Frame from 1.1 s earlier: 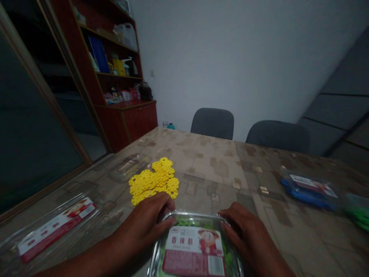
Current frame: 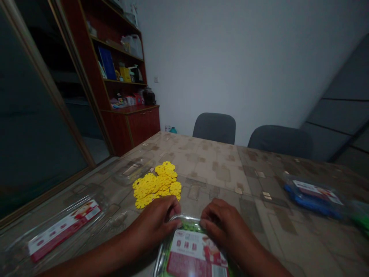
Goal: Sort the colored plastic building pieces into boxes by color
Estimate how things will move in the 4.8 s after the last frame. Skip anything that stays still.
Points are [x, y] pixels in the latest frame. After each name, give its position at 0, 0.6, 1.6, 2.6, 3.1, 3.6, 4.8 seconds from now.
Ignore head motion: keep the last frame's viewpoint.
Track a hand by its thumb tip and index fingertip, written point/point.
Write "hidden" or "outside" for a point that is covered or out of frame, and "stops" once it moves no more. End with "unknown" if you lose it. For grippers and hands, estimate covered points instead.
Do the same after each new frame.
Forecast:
clear plastic box: [193, 255] [188, 253] [190, 249] [195, 246] [197, 247] hidden [156, 168]
clear lid with red and white label: [196, 254] [192, 252] [195, 247] [196, 240] hidden hidden [73, 225]
bunch of light green building pieces: [191, 259] [186, 254] [188, 253] [195, 250] [198, 249] hidden [162, 174]
left hand: [178, 222]/[175, 221] [178, 223]/[177, 219] [186, 210]/[181, 218] [180, 196]/[175, 215] unknown
right hand: [206, 223]/[203, 226] [196, 222]/[193, 224] [196, 215]/[201, 222] [216, 200]/[214, 215] [228, 226]/[223, 238] unknown

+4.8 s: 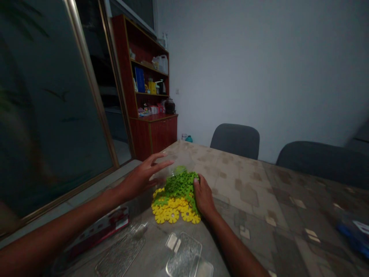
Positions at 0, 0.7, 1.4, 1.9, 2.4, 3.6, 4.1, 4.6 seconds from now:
clear plastic box: [176, 178] [143, 170] [149, 171] [150, 166] stops
bunch of light green building pieces: [181, 185] [177, 183] [176, 178] [179, 181] stops
clear plastic box: [356, 235] [356, 235] [356, 235] [356, 235] [356, 235] outside outside outside
clear lid with maroon and white label: [362, 227] [362, 227] [362, 227] [362, 227] [362, 227] outside outside outside
bunch of blue building pieces: [355, 239] [355, 239] [355, 239] [355, 239] [355, 239] outside outside outside
left hand: [164, 176]/[174, 163] [134, 156]/[124, 150] [141, 158]/[137, 156] [149, 184]/[154, 176] [145, 179]/[149, 174] outside outside outside/[357, 261]
right hand: [196, 178]/[194, 174] [187, 187]/[191, 175] [181, 188]/[184, 178] [216, 185]/[214, 180] [310, 213]/[297, 205] outside outside outside/[358, 265]

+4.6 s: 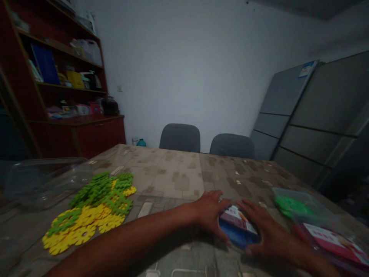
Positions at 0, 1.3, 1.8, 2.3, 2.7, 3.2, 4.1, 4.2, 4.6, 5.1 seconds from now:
clear plastic box: [239, 228] outside outside outside outside outside outside outside outside outside
clear lid with maroon and white label: [240, 219] outside outside outside outside outside outside outside outside outside
bunch of blue building pieces: [238, 233] outside outside outside outside outside outside outside outside outside
left hand: [227, 251]/[232, 204] outside/[31, 273] outside/[29, 270] unknown
right hand: [246, 251]/[236, 206] [92, 235]/[89, 250] [54, 255]/[48, 260] [46, 264]/[43, 260] [49, 263]/[45, 257] [43, 266]/[55, 257] [56, 259]/[60, 260] [53, 260]/[60, 260] [58, 255]/[67, 251] [93, 241]/[91, 243]

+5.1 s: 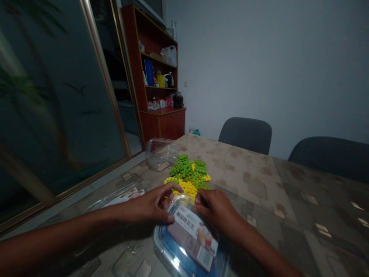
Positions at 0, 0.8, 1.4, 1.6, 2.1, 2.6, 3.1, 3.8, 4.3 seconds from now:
clear plastic box: [190, 242] [197, 244] [198, 238] [196, 235] [197, 238] [199, 230] [198, 230] [194, 224] [191, 234]
clear lid with maroon and white label: [193, 235] [196, 235] [198, 228] [197, 226] [199, 226] [201, 219] [200, 218] [199, 207] [169, 184]
bunch of blue building pieces: [189, 250] [195, 252] [197, 247] [195, 245] [195, 245] [197, 236] [196, 237] [193, 229] [189, 230]
left hand: [177, 219]/[180, 197] [182, 228]/[178, 205] [183, 211]/[179, 202] [181, 211]/[175, 200] [180, 205]/[176, 198] [189, 196]/[179, 194] [189, 189]/[180, 198] [177, 187]/[178, 181] [148, 172]/[147, 165]
right hand: [197, 210]/[197, 211] [181, 203]/[184, 203] [190, 200]/[187, 197] [207, 203]/[204, 202] [215, 210]/[218, 208] [219, 202]/[220, 206] [221, 201]/[218, 203] [236, 189]/[227, 193] [217, 212]/[216, 226]

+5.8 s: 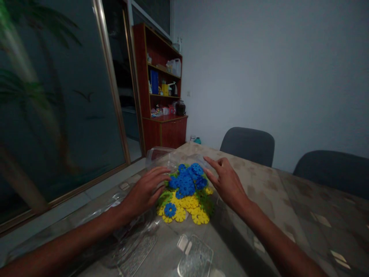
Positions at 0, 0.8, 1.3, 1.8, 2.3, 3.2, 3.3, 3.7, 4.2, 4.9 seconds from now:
clear plastic box: [190, 173] [225, 185] [213, 171] stops
bunch of blue building pieces: [187, 182] [181, 189] stops
left hand: [164, 184]/[171, 180] [166, 182]/[171, 182] [173, 188]/[179, 190] [226, 269]/outside outside [230, 247]/[233, 240] [231, 246]/[233, 244] [238, 256]/[235, 257] [243, 263]/[239, 257] [221, 254]/[226, 257]
right hand: [206, 169]/[203, 157] [233, 170]/[233, 171] [223, 165]/[224, 163] outside/[355, 251] unknown

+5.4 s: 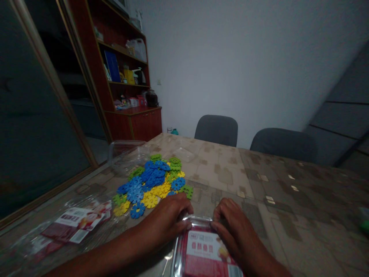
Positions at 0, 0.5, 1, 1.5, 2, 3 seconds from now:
clear lidded box of red pieces: [206, 252] [204, 254] [204, 254] [204, 255] [201, 258] [196, 257]
left hand: [186, 224]/[189, 221] [188, 226]/[195, 221] [186, 228]/[190, 221] [198, 213]/[189, 220] [199, 237]/[196, 226] [186, 236]/[190, 230]
right hand: [214, 219]/[217, 228] [212, 226]/[217, 228] [214, 232]/[215, 231] [205, 231]/[212, 232] [204, 234]/[211, 236] [202, 235]/[206, 241]

